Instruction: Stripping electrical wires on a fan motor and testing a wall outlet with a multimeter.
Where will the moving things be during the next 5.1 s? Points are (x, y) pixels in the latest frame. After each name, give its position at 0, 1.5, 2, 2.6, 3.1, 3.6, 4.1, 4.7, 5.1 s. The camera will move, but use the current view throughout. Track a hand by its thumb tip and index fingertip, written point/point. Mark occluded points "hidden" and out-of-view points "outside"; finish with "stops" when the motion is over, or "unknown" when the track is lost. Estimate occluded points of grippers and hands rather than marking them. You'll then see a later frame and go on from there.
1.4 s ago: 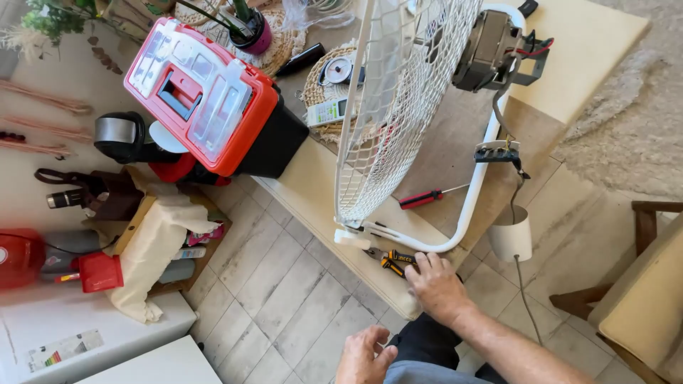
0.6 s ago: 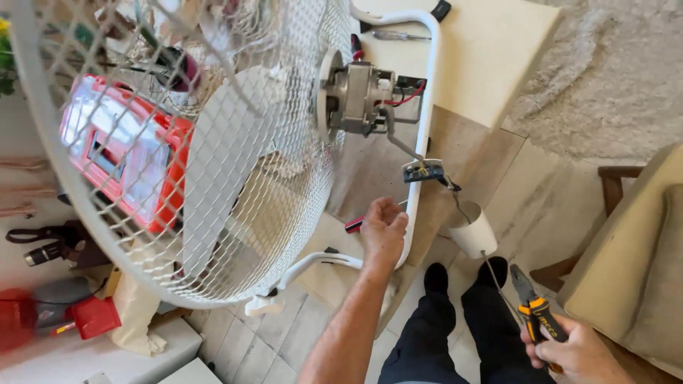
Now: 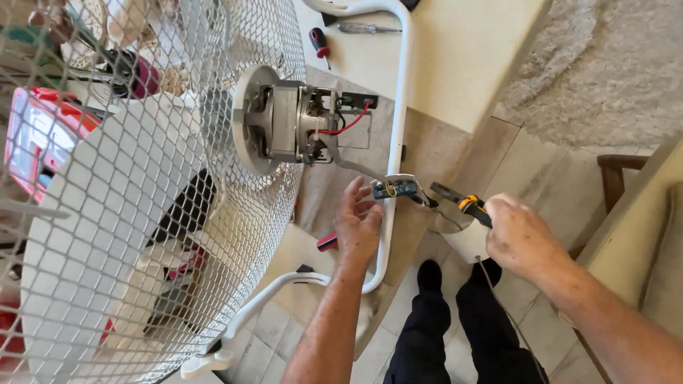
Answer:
black and orange pliers: (470, 206) (484, 226) (517, 258) (495, 305) (489, 281) (466, 279) (460, 275) stops
fan speed switch block: (395, 188) (415, 191) (414, 214) (383, 271) (360, 273) (363, 273) stops
left hand: (376, 208)/(363, 179) (406, 210)/(400, 192) (406, 228)/(397, 223) (372, 270)/(366, 262) (353, 267)/(345, 259) (357, 266)/(349, 258) (359, 266)/(350, 257) stops
right hand: (509, 232)/(500, 233) (505, 254)/(500, 256) (539, 293)/(541, 281) (556, 303)/(547, 325) (564, 291)/(549, 302) (532, 292)/(521, 299) (523, 280)/(516, 292) (522, 276)/(515, 290) (520, 275)/(515, 291)

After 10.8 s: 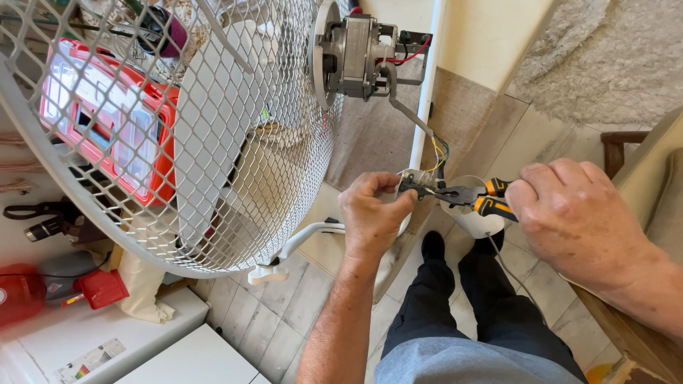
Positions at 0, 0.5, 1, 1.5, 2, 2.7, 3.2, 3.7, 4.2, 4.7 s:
black and orange pliers: (487, 197) (542, 204) (593, 222) (593, 222) (593, 221) (572, 260) (566, 273) (564, 258) (566, 256) (564, 264)
fan speed switch block: (415, 185) (409, 190) (413, 191) (433, 187) (439, 174) stops
black-sleeved wire bundle: (441, 177) (441, 177) (441, 177) (441, 177) (441, 177) (483, 217) (466, 237) (459, 245) (457, 241) (463, 237)
left hand: (409, 192)/(399, 181) (391, 186)/(386, 178) (390, 182)/(388, 176) (409, 179)/(410, 172) (436, 205)/(431, 194) (504, 228)/(499, 231) (491, 243)/(472, 254) (479, 247)/(468, 262) (473, 242)/(468, 252) (470, 236)/(465, 246)
right hand: (544, 191)/(539, 210) (600, 221)/(585, 222) (611, 256)/(606, 257) (602, 254)/(593, 247) (605, 255)/(594, 242) (578, 297)/(568, 288) (568, 306)/(557, 299) (562, 290)/(551, 282) (559, 293)/(561, 295) (568, 305)/(562, 306)

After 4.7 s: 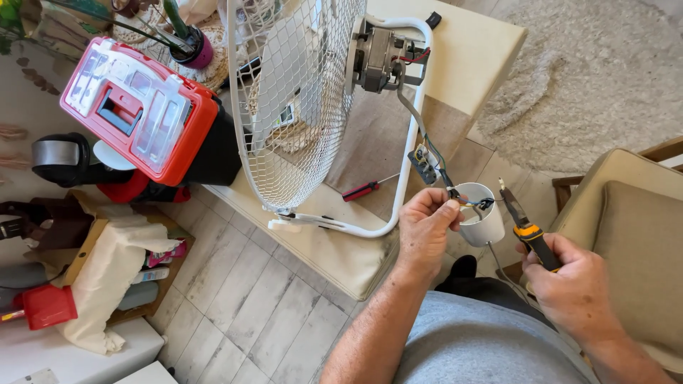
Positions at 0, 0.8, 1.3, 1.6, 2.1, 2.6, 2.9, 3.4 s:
black and orange pliers: (527, 231) (520, 224) (511, 218) (507, 219) (504, 220) (512, 221) (515, 170) (450, 106)
black-sleeved wire bundle: (451, 190) (458, 184) (457, 186) (455, 186) (453, 187) (439, 190) stops
left hand: (455, 200)/(451, 207) (462, 199)/(462, 206) (475, 198)/(476, 207) (480, 194)/(478, 197) (480, 199)/(469, 206) (463, 195)/(455, 201) (464, 202)/(459, 209) (466, 199)/(464, 204)
right hand: (533, 265)/(528, 266) (520, 254)/(518, 254) (514, 250)/(507, 248) (511, 249)/(499, 240) (509, 247)/(502, 243) (526, 258)/(510, 235) (520, 191)/(519, 194) (447, 126)/(459, 120)

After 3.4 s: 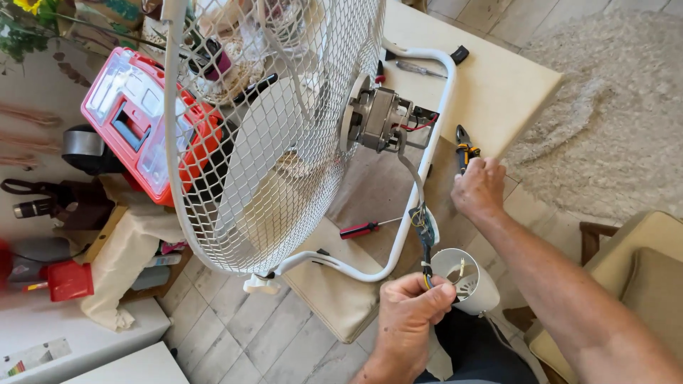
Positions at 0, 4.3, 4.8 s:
black and orange pliers: (465, 153) (474, 164) (474, 164)
black-sleeved wire bundle: (427, 271) (379, 158) (411, 248)
left hand: (455, 287)/(452, 290) (392, 167)/(400, 174) (422, 249)/(415, 257)

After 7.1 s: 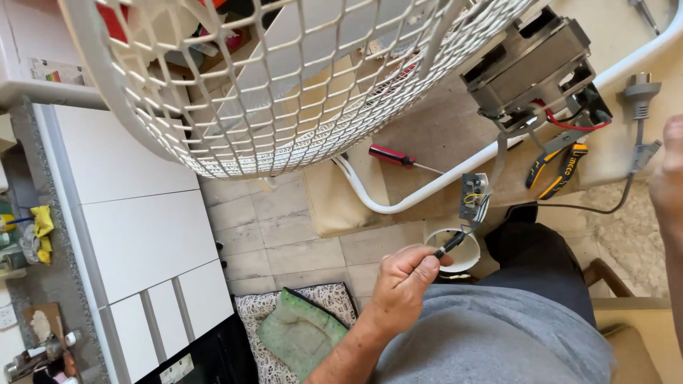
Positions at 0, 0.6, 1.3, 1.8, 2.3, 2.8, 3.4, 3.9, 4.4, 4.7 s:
black-sleeved wire bundle: (451, 244) (462, 260) (462, 269) (466, 276) (467, 266) (471, 229) (477, 234) (474, 239) (472, 245) (469, 240)
left hand: (436, 258)/(450, 260) (447, 270)/(462, 288) (457, 272)/(457, 280) (458, 288)/(457, 287) (459, 276)/(461, 295) (463, 237)/(471, 244) (469, 243)/(473, 257) (468, 252)/(462, 278) (468, 269)/(469, 281) (456, 265)/(465, 260)

